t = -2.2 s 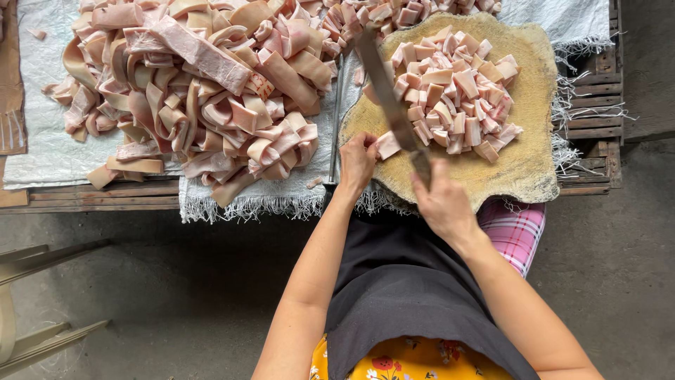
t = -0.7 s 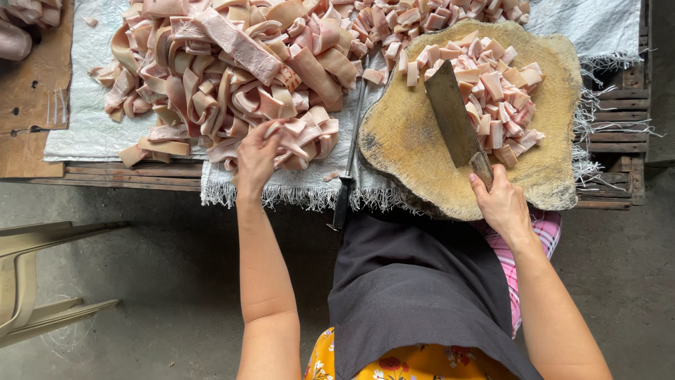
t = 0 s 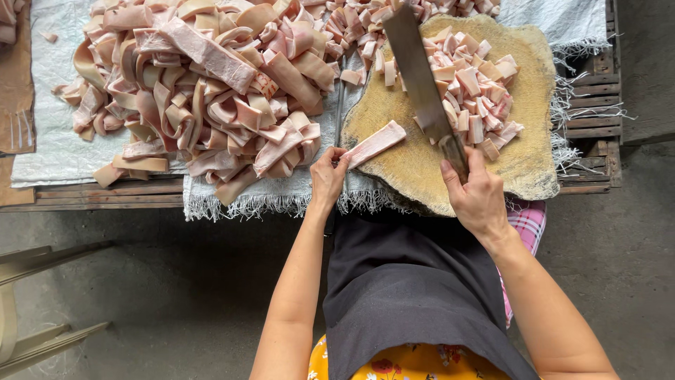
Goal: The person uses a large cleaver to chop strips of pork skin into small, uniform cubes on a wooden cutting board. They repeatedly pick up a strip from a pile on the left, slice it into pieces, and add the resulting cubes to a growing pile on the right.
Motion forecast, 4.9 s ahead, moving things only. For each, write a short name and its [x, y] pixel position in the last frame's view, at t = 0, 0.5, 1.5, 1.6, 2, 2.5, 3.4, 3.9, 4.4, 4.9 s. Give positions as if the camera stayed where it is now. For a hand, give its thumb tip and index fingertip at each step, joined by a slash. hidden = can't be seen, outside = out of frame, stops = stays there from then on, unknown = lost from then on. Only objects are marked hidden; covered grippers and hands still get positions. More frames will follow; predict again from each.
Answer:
large cleaver with wooden handle: [424, 90] [400, 111] [401, 122] [423, 104] [393, 115] [413, 77] [400, 126] [548, 106] [537, 36] outside
heap of pork skin cubes: [469, 93] [469, 93] [469, 93] [469, 93] [469, 93] [469, 93] [469, 93] [471, 79] [471, 34] outside
narrow pale pork skin strip: [373, 145] [373, 144] [362, 150] [376, 144] [380, 141] [385, 138] [378, 149] hidden hidden hidden
left hand: [348, 155]/[344, 153] [349, 153]/[346, 150] [343, 155]/[341, 151] [355, 152]/[353, 148] [362, 146]/[359, 142] [367, 144]/[365, 142] [372, 143]/[368, 141] [485, 163]/[459, 107] [489, 74]/[484, 41] outside
right hand: [443, 164]/[456, 154] [426, 165]/[437, 158] [428, 173]/[442, 169] [442, 164]/[456, 162] [418, 168]/[433, 160] [425, 161]/[438, 152] [427, 180]/[438, 182] [523, 165]/[532, 170] [506, 104]/[520, 105] [514, 4]/[517, 10]

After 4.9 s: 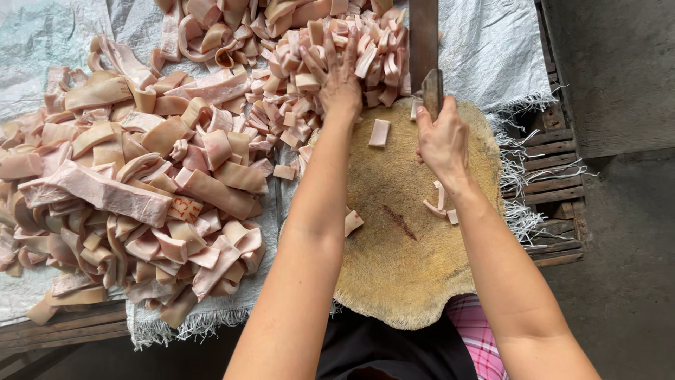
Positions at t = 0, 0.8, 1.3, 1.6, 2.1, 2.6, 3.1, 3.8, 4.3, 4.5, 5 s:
large cleaver with wooden handle: [425, 51] [513, 150] [515, 147] [511, 150] [514, 149] [512, 148] [465, 161] [367, 204] [357, 205] [356, 203] [363, 202]
long wide pink pork skin strip: [111, 194] [111, 194] [111, 194] [111, 194] [111, 194] [111, 194] [111, 194] [111, 194] [111, 194] [111, 194] [139, 182]
left hand: [332, 90]/[349, 33] [442, 201]/[478, 187] [331, 82]/[355, 58] [421, 194]/[437, 182] [364, 199]/[351, 162] [323, 118]/[324, 108] [206, 117]/[206, 106] [236, 160]/[239, 146] [252, 243]/[236, 224] [218, 249]/[202, 231] [172, 178]/[130, 160]
right hand: [422, 109]/[428, 110] [505, 219]/[520, 216] [507, 217]/[521, 214] [502, 219]/[519, 215] [503, 219]/[520, 217] [502, 219]/[517, 217] [472, 242]/[480, 235] [385, 271]/[403, 260] [380, 271]/[397, 259] [379, 270]/[398, 255] [384, 270]/[408, 253]

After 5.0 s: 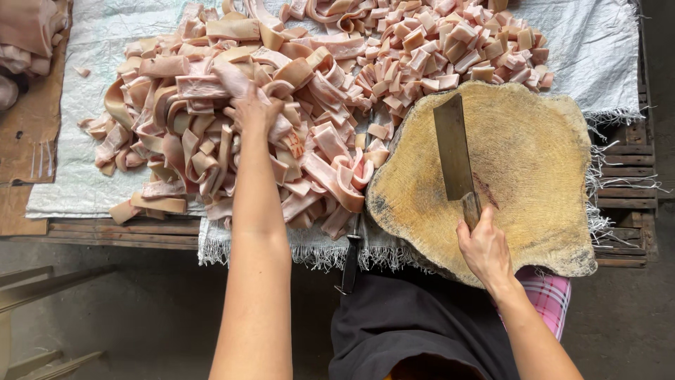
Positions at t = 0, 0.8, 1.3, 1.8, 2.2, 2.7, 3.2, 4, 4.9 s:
large cleaver with wooden handle: [456, 155] [456, 156] [478, 167] [478, 177] [480, 174] [454, 180] [454, 149] [444, 144] [434, 163]
long wide pink pork skin strip: [253, 100] [305, 154] [301, 168] [297, 168] [416, 180] [386, 202] stops
left hand: [284, 103]/[253, 79] [333, 175]/[318, 149] [323, 199]/[285, 185] [314, 180]/[301, 167] [395, 199]/[389, 193] [354, 211]/[350, 202] [352, 210]/[347, 203] [358, 209]/[354, 200] [363, 205]/[361, 199]
right hand: [461, 218]/[484, 210] [462, 219]/[482, 214] [488, 235]/[506, 224] [486, 241]/[503, 233] [485, 234]/[502, 229] [469, 245]/[479, 241] [473, 237]/[484, 230] [451, 231]/[462, 223] [455, 232]/[463, 227]

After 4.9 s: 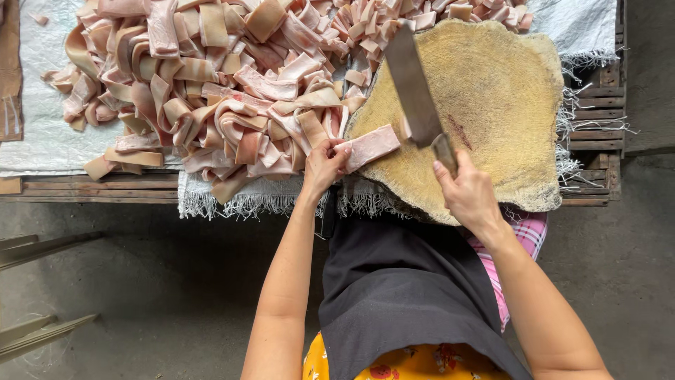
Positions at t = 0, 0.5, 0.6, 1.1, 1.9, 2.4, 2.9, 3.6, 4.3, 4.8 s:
large cleaver with wooden handle: [417, 95] [404, 120] [417, 96] [404, 120] [426, 80] [400, 125] [421, 126] [403, 119] [423, 112] [394, 115]
long wide pink pork skin strip: [369, 147] [369, 149] [372, 145] [371, 150] [381, 146] [378, 149] [386, 145] [392, 143] [391, 143] hidden
left hand: [348, 149]/[346, 144] [354, 147]/[351, 142] [357, 145]/[354, 140] [364, 146]/[359, 141] [371, 143]/[367, 136] [371, 145]/[360, 130] [376, 154]/[377, 134] [388, 144]/[382, 138] [388, 146]/[383, 133] [328, 146]/[313, 146]
right hand: [437, 164]/[446, 161] [427, 176]/[436, 179] [437, 168]/[447, 170] [427, 178]/[438, 176] [442, 165]/[454, 160] [427, 183]/[437, 179] [437, 184]/[450, 180] [425, 177]/[439, 174] [442, 167]/[441, 170] [420, 179]/[432, 175]

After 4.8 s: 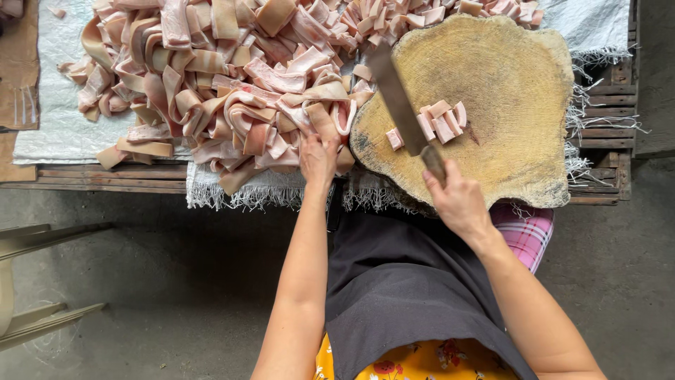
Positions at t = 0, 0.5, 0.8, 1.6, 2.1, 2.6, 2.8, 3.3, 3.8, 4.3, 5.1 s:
large cleaver with wooden handle: [402, 108] [468, 112] [461, 109] [440, 97] [422, 103] [412, 111] [436, 84] [420, 111] [398, 116] [413, 100] [457, 108]
tan and white pork skin strip: [323, 125] [320, 97] [412, 141] [399, 132] [388, 132] [391, 139] [393, 138] [397, 142] [392, 139] hidden hidden
left hand: [335, 140]/[319, 139] [333, 113]/[333, 98] [365, 138]/[369, 117] [377, 142]/[368, 134] [368, 138]/[363, 132] [377, 139]/[371, 134] [381, 138]/[374, 133] [387, 137]/[381, 134] [390, 139]/[384, 132] [325, 126]/[324, 115] [322, 125]/[312, 120]
right hand: [427, 173]/[439, 169] [472, 170]/[484, 176] [466, 169]/[482, 173] [456, 168]/[469, 159] [440, 165]/[454, 161] [432, 166]/[445, 165] [451, 162]/[461, 158] [437, 172]/[447, 170] [420, 175]/[434, 168] [432, 176]/[439, 171] [462, 169]/[480, 167]

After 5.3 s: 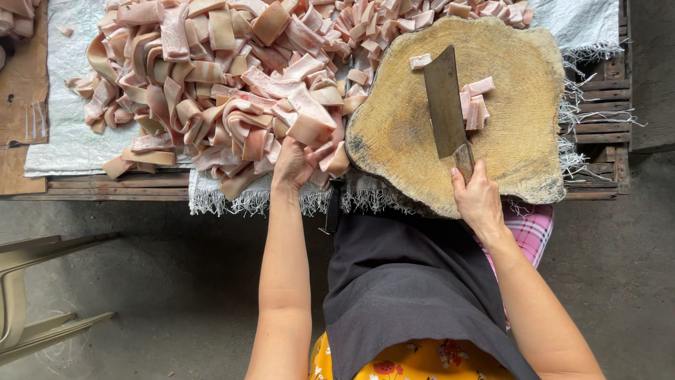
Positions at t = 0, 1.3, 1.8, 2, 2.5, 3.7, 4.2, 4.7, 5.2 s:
large cleaver with wooden handle: [447, 110] [435, 112] [395, 119] [405, 105] [398, 112] [416, 105] [402, 118] [396, 122] [393, 110]
long narrow pale pork skin strip: [311, 118] [366, 142] [362, 148] [357, 147] [365, 148] [370, 145] [376, 143] [385, 144] [393, 141]
left hand: [311, 129]/[320, 123] [333, 148]/[331, 146] [328, 155]/[327, 152] [331, 154]/[330, 150] [342, 152]/[340, 147] [362, 144]/[360, 141] [369, 140]/[362, 138] [377, 140]/[373, 136] [378, 140]/[371, 129]
right hand: [453, 168]/[471, 167] [448, 171]/[462, 165] [413, 169]/[429, 164] [425, 164]/[436, 162] [419, 167]/[433, 162] [435, 165]/[448, 163] [424, 175]/[435, 170] [419, 180]/[432, 177] [415, 179]/[430, 170]

